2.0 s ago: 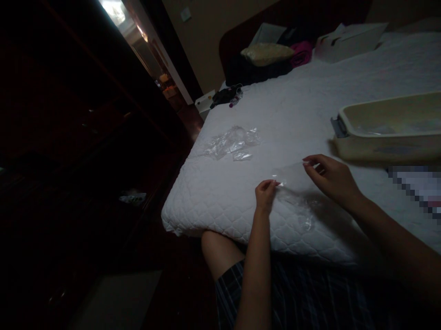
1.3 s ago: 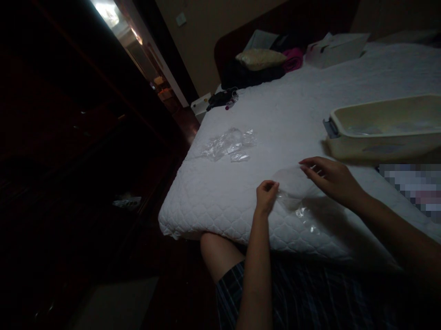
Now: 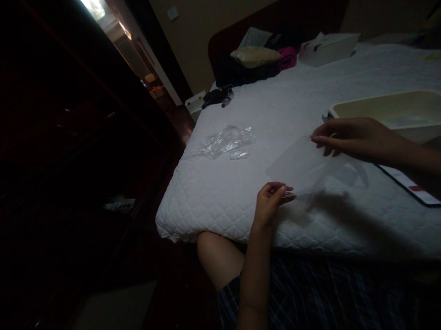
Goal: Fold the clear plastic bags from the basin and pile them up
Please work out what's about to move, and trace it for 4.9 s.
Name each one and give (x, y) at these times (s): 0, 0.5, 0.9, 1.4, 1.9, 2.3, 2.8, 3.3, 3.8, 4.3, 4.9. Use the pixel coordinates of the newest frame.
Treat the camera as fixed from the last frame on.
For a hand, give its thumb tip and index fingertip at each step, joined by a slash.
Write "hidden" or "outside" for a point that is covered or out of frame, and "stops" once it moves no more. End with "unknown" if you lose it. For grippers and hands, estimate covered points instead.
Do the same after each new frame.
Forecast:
clear thin plastic bag: (310, 171) (296, 184) (287, 190) (286, 188) (286, 186) (291, 186) (296, 185) (295, 185) (295, 186) (297, 186) (297, 188)
left hand: (287, 185)/(283, 187) (283, 195)/(276, 188) (273, 198)/(265, 188) (269, 198)/(264, 188) (276, 196)/(274, 188) (274, 197)/(269, 186) (271, 196)/(265, 185) stops
right hand: (312, 141)/(313, 142) (289, 154)/(291, 157) (279, 161)/(280, 161) (279, 156)/(279, 153) (307, 187)/(300, 178) (319, 190)/(312, 179) (337, 190)/(335, 183) (333, 204)/(322, 194) (324, 200)/(318, 194) (342, 187)/(337, 181) (338, 205)/(329, 200)

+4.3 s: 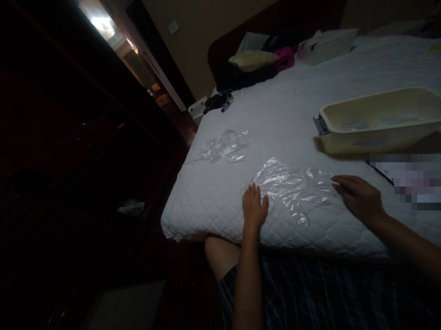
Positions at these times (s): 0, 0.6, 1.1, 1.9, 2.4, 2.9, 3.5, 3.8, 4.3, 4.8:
left hand: (265, 197)/(260, 187) (265, 197)/(260, 187) (265, 197)/(260, 187) (266, 197)/(260, 187) (267, 200)/(262, 187) (267, 201)/(264, 188) (258, 201)/(265, 194) (259, 205)/(267, 199) (260, 203)/(265, 197) (264, 203)/(265, 200)
right hand: (334, 187)/(329, 181) (331, 205)/(320, 200) (326, 208)/(310, 208) (329, 195)/(319, 183) (315, 190)/(308, 176) unknown

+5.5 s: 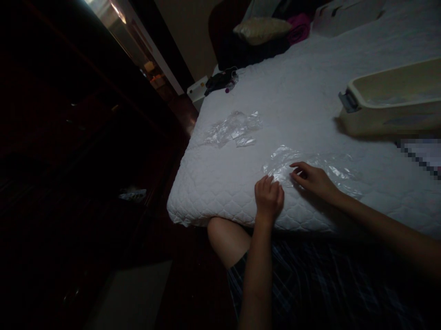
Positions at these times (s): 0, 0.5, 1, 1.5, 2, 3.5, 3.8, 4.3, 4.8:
clear thin plastic bag: (310, 165) (308, 165) (306, 164) (304, 164) (300, 170) (296, 165) stops
left hand: (280, 187)/(279, 182) (287, 190)/(284, 185) (286, 190)/(281, 184) (285, 190)/(280, 179) (283, 191)/(285, 183) (284, 194)/(287, 187) (285, 193)/(288, 187) (286, 192)/(287, 189) (286, 191)/(288, 185)
right hand: (291, 174)/(288, 168) (289, 180)/(287, 181) (289, 179)/(285, 177) (288, 179)/(285, 179) (307, 187)/(297, 185) (294, 177)/(296, 173) (293, 177)/(300, 180) (296, 177)/(295, 175) (294, 177)/(293, 172)

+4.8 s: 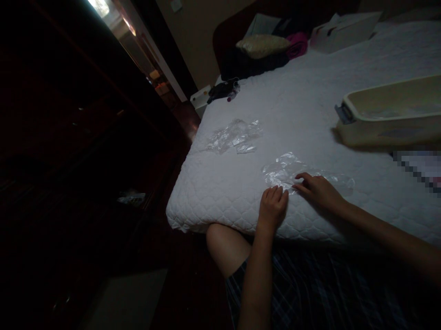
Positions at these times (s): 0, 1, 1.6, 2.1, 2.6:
left hand: (286, 198)/(288, 193) (282, 198)/(285, 196) (295, 205)/(299, 196) stops
right hand: (293, 185)/(293, 180) (296, 186)/(289, 182) (322, 195)/(311, 192) stops

